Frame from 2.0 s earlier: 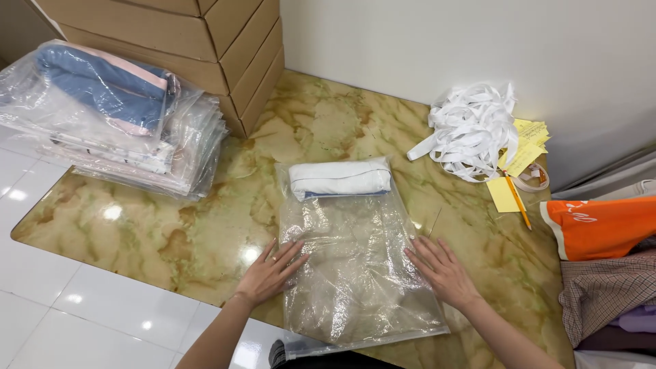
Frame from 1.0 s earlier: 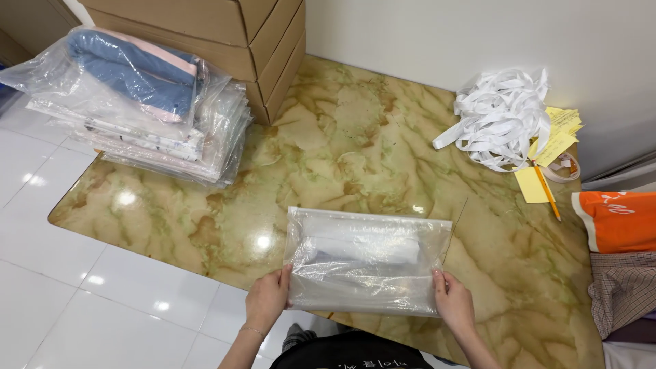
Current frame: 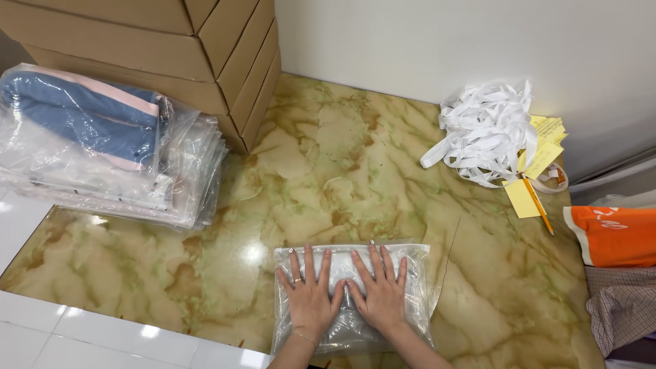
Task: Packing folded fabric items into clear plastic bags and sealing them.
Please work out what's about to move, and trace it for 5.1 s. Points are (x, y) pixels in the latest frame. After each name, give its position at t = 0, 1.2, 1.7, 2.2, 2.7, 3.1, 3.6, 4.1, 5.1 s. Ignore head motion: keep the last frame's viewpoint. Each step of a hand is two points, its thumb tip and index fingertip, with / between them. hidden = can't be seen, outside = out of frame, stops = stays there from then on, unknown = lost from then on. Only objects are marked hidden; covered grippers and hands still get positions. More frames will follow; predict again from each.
clear plastic bag with folded white and blue fabric: (352, 295) (357, 292) (353, 290) (367, 216) (351, 309) (352, 308) (353, 302) (354, 300) (367, 283)
left hand: (344, 282)/(327, 250) (292, 250)/(293, 248) (290, 252)/(283, 249) (281, 206)/(280, 193) outside/(289, 362) (354, 319)/(345, 278) (353, 325)/(347, 287) (355, 323)/(347, 283) (358, 275)/(313, 274)
right hand: (348, 282)/(353, 252) (413, 248)/(412, 243) (405, 246)/(405, 247) (460, 202)/(471, 186) (421, 357)/(423, 354) (355, 290)/(367, 260) (355, 307)/(368, 277) (356, 308)/(366, 275) (417, 262)/(418, 263)

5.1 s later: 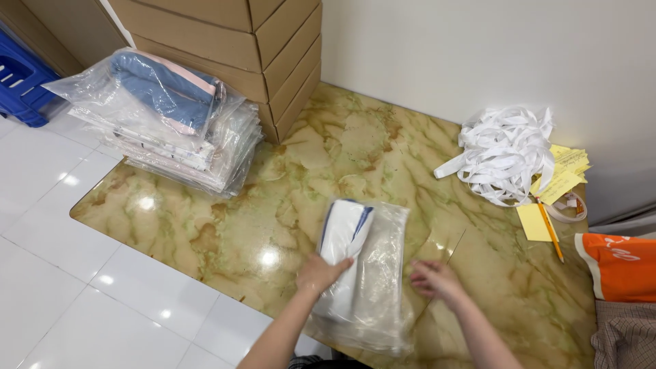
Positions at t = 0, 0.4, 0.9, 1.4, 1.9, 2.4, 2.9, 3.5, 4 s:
clear plastic bag with folded white and blue fabric: (361, 271) (369, 277) (328, 270) (159, 162) (138, 88) (145, 91) (158, 98) (159, 103) (127, 97)
left hand: (354, 259)/(315, 255) (358, 284)/(331, 285) (318, 277)/(336, 285) (141, 197)/(177, 179) (124, 89)/(149, 120) (124, 65)/(124, 51) (145, 75)/(140, 62) (100, 71)/(76, 50) (105, 121)/(73, 111)
right hand: (413, 262)/(416, 266) (391, 278)/(404, 281) (314, 258)/(326, 255) (143, 134)/(156, 129) (139, 88)/(152, 65) (157, 89)/(176, 72) (178, 92)/(196, 86) (183, 98)/(201, 91) (141, 93)/(163, 84)

